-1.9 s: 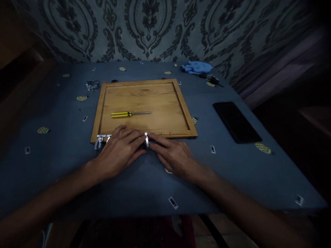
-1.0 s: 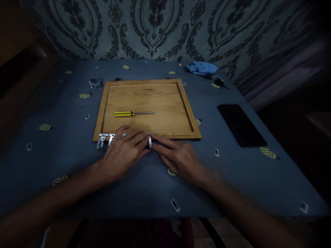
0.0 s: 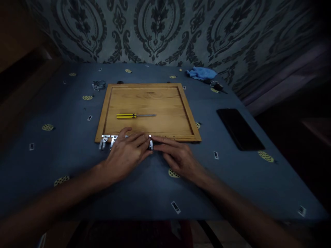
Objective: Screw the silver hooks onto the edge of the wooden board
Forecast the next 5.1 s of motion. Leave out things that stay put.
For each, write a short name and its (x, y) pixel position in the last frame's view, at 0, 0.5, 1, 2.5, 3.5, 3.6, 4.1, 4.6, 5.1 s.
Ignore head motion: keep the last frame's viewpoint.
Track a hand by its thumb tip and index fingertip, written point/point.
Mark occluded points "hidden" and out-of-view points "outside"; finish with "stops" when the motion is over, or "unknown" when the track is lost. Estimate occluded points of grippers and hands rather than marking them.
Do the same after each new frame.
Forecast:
yellow and black screwdriver: (135, 116) (133, 116) (155, 101) (161, 120) (150, 117) (150, 117) (169, 113) (165, 118) (161, 118)
right hand: (163, 150)/(149, 149) (140, 122)/(132, 115) (149, 105)/(149, 102) (150, 121)/(165, 121) (140, 121)/(144, 113) (143, 119)/(143, 115) (160, 110)/(163, 112) (157, 115)/(161, 118) (153, 117)/(157, 117)

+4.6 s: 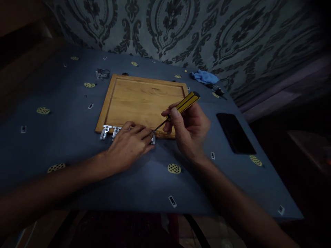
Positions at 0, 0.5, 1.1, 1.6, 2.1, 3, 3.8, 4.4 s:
yellow and black screwdriver: (176, 112) (173, 111) (163, 108) (162, 109) (171, 108) (159, 106) (163, 105) (162, 107)
right hand: (170, 107)/(171, 111) (166, 108)/(167, 110) (152, 110)/(158, 112) (155, 110)/(158, 108) (163, 109)/(166, 110) (150, 106)/(161, 108) (157, 105)/(157, 105) (155, 110)/(155, 106)

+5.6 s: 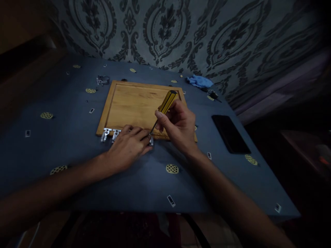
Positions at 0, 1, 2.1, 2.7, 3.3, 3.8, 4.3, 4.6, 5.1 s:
yellow and black screwdriver: (162, 112) (170, 110) (169, 115) (170, 115) (170, 114) (170, 115) (172, 115) (178, 112) (174, 115)
left hand: (151, 146)/(149, 139) (151, 146)/(149, 139) (149, 144)/(145, 132) (152, 149)/(151, 121) (151, 145)/(152, 122) (152, 146)/(151, 126) (150, 146)/(150, 130) stops
right hand: (152, 112)/(165, 115) (159, 107)/(172, 112) (159, 115)/(168, 119) (158, 114)/(169, 118) (160, 115)/(167, 119) (160, 116)/(167, 118) (162, 117)/(168, 118) (168, 112)/(174, 114) (163, 116)/(169, 118)

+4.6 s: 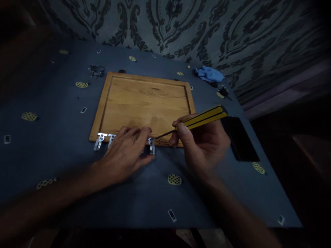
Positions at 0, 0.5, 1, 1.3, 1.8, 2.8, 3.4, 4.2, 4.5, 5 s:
yellow and black screwdriver: (188, 124) (182, 125) (177, 127) (172, 125) (168, 118) (176, 126) (166, 117) (165, 120) (167, 122) (170, 124)
right hand: (176, 123)/(182, 125) (168, 126)/(175, 129) (164, 130)/(168, 123) (157, 128)/(162, 122) (153, 118)/(165, 122) (165, 127)/(169, 122) (154, 116)/(166, 122) (152, 120)/(166, 120) (160, 126)/(156, 113) (161, 128)/(162, 117)

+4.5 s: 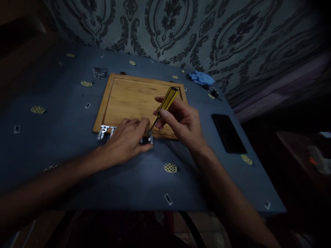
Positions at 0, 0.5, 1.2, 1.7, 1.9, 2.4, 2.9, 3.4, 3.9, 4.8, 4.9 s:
yellow and black screwdriver: (163, 109) (166, 111) (169, 113) (168, 114) (169, 116) (167, 114) (168, 114) (173, 113) (171, 116) (167, 116) (167, 115)
right hand: (157, 111)/(155, 103) (158, 112)/(159, 106) (161, 112)/(164, 111) (162, 116)/(161, 110) (157, 119)/(163, 116) (157, 117)/(161, 112) (159, 115)/(162, 110) (164, 111)/(169, 109) (162, 115)/(166, 111) (158, 120)/(157, 110) (157, 118)/(158, 112)

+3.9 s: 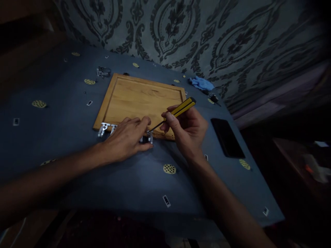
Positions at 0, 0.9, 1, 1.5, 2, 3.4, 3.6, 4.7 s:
yellow and black screwdriver: (173, 115) (169, 115) (169, 114) (163, 107) (161, 109) (171, 112) (170, 114) (168, 114)
right hand: (164, 113)/(168, 110) (160, 118)/(159, 109) (159, 116)/(160, 111) (151, 103)/(166, 112) (152, 109)/(157, 106) (162, 111)/(171, 115) (158, 114)/(167, 115) (153, 116)/(160, 114)

